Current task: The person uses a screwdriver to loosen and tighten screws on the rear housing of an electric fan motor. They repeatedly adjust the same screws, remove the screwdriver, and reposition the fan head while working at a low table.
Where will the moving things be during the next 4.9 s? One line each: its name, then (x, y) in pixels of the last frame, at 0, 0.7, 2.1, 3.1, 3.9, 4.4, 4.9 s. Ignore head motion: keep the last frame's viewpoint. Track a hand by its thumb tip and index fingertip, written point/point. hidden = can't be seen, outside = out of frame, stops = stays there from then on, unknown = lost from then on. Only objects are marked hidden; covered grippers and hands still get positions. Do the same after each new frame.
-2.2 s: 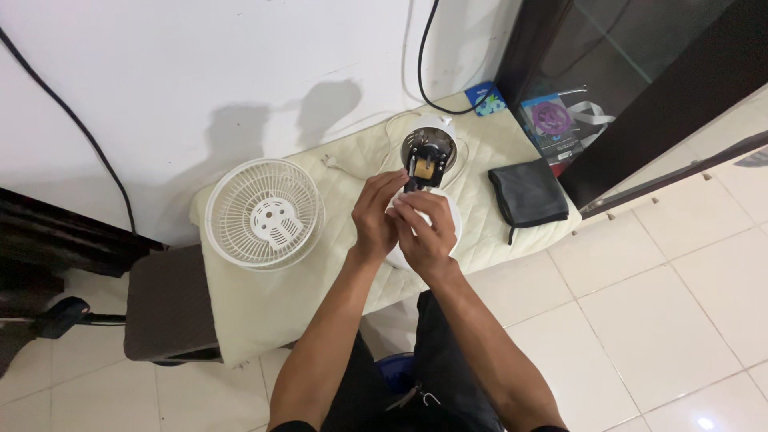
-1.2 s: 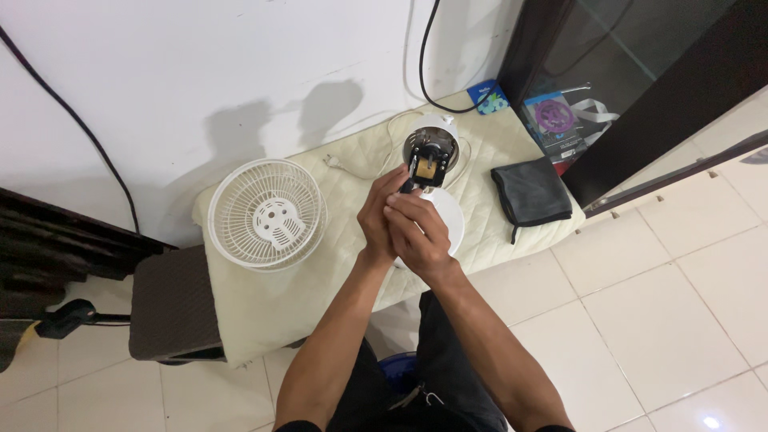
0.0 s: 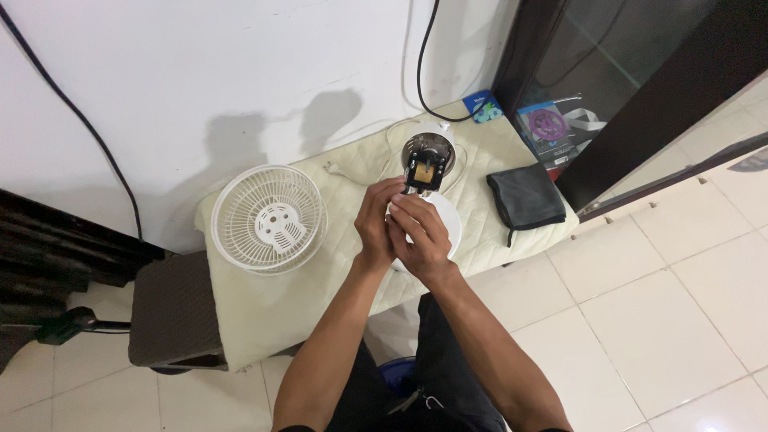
black-handled screwdriver: (406, 192) (354, 254) (330, 283) stops
long metal screw: hidden hidden hidden hidden (410, 181) (363, 237) (354, 247)
left hand: (404, 201)/(400, 186) (363, 252)/(362, 245) (411, 168)/(405, 157) (416, 164)/(413, 164) (404, 177)/(399, 173) (361, 230)/(359, 229) (351, 235)/(357, 235)
right hand: (391, 214)/(393, 204) (368, 246)/(361, 244) (417, 178)/(415, 162) (422, 186)/(420, 161) (415, 184)/(418, 166) (367, 237)/(370, 233) (360, 252)/(359, 252)

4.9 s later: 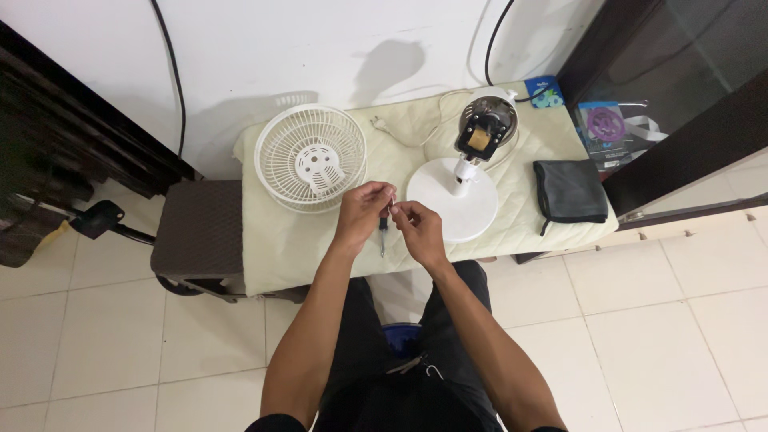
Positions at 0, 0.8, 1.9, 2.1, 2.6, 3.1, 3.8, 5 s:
black-handled screwdriver: (383, 228) (383, 228) (383, 228) (383, 228) (382, 201) (383, 201) (391, 205) (414, 174)
long metal screw: (392, 202) (350, 232) (314, 243) stops
left hand: (390, 191)/(395, 192) (347, 224)/(348, 223) (308, 236)/(306, 234) (309, 231)/(309, 232) (397, 215)/(390, 204) (388, 219)/(386, 204) (387, 217)/(382, 191) (413, 174)/(392, 146)
right hand: (394, 210)/(392, 210) (355, 237)/(354, 223) (329, 246)/(322, 236) (350, 237)/(342, 230) (443, 205)/(440, 200) (449, 215)/(446, 210) (462, 163)/(500, 139) (456, 169)/(492, 152)

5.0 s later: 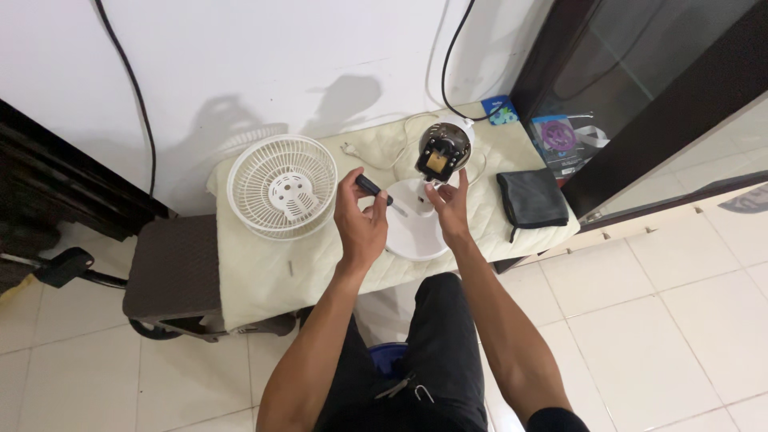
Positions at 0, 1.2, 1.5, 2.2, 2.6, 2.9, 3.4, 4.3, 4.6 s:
black-handled screwdriver: (379, 194) (434, 180) (435, 178) (447, 172) (449, 178) (447, 180) (448, 176) stops
left hand: (384, 196)/(363, 171) (439, 182)/(428, 174) (441, 179)/(431, 172) (452, 181)/(445, 169) (454, 194)/(444, 178) (455, 189)/(435, 197) (453, 189)/(437, 185) (462, 184)/(444, 179) (457, 194)/(453, 178)
right hand: (428, 188)/(460, 169) (444, 174)/(454, 136) (445, 175)/(454, 135) (446, 173)/(453, 136) (446, 171)/(455, 136) (447, 172)/(456, 137) (447, 172)/(459, 137) (440, 165)/(458, 139) (439, 169)/(459, 139)

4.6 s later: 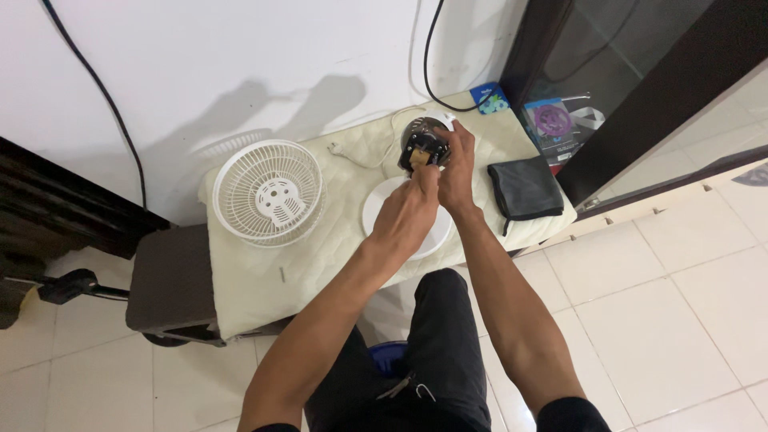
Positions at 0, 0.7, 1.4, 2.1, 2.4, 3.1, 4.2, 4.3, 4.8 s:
left hand: (435, 189)/(429, 173) (438, 170)/(415, 166) (441, 182)/(419, 176) (436, 176)/(418, 168) (434, 184)/(419, 171) (435, 186)/(421, 161) (443, 175)/(418, 158) (444, 176)/(421, 159) (439, 175)/(415, 173)

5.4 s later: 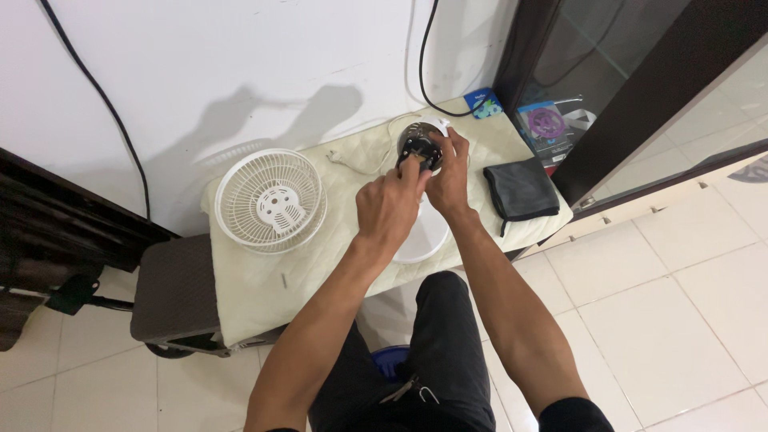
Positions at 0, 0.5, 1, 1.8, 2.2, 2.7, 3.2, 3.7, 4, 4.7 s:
left hand: (428, 174)/(410, 170) (432, 180)/(414, 165) (432, 179)/(419, 157) (434, 184)/(420, 170) (431, 178)/(415, 167) (429, 185)/(417, 163) (428, 176)/(409, 162) (439, 180)/(414, 181) (438, 180)/(414, 175) (433, 187)/(422, 168)
right hand: (415, 166)/(432, 135) (415, 168)/(433, 135) (415, 165)/(430, 135) (410, 168)/(429, 134) (416, 163)/(432, 133) (416, 167)/(432, 134) (415, 166)/(431, 134) (416, 167)/(430, 134) (416, 167)/(431, 135) (423, 182)/(431, 168)

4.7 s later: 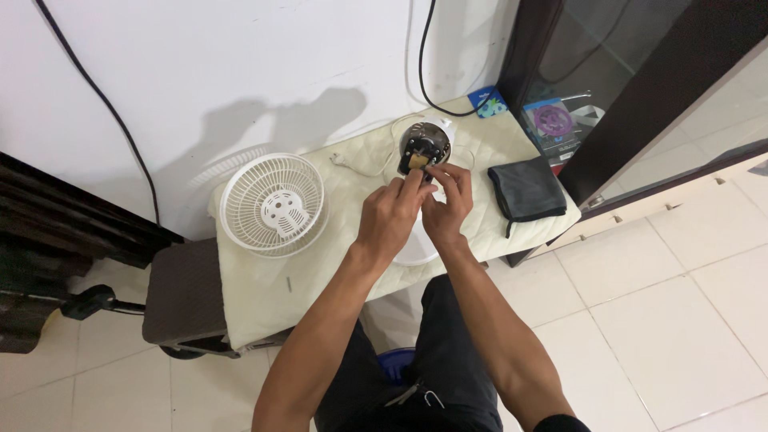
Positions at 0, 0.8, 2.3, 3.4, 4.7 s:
left hand: (431, 190)/(419, 171) (425, 203)/(413, 184) (416, 198)/(423, 171) (418, 193)/(417, 175) (418, 190)/(410, 167)
right hand: (423, 184)/(430, 170) (414, 187)/(427, 173) (423, 179)/(413, 176) (432, 168)/(413, 175) (425, 166)/(408, 166)

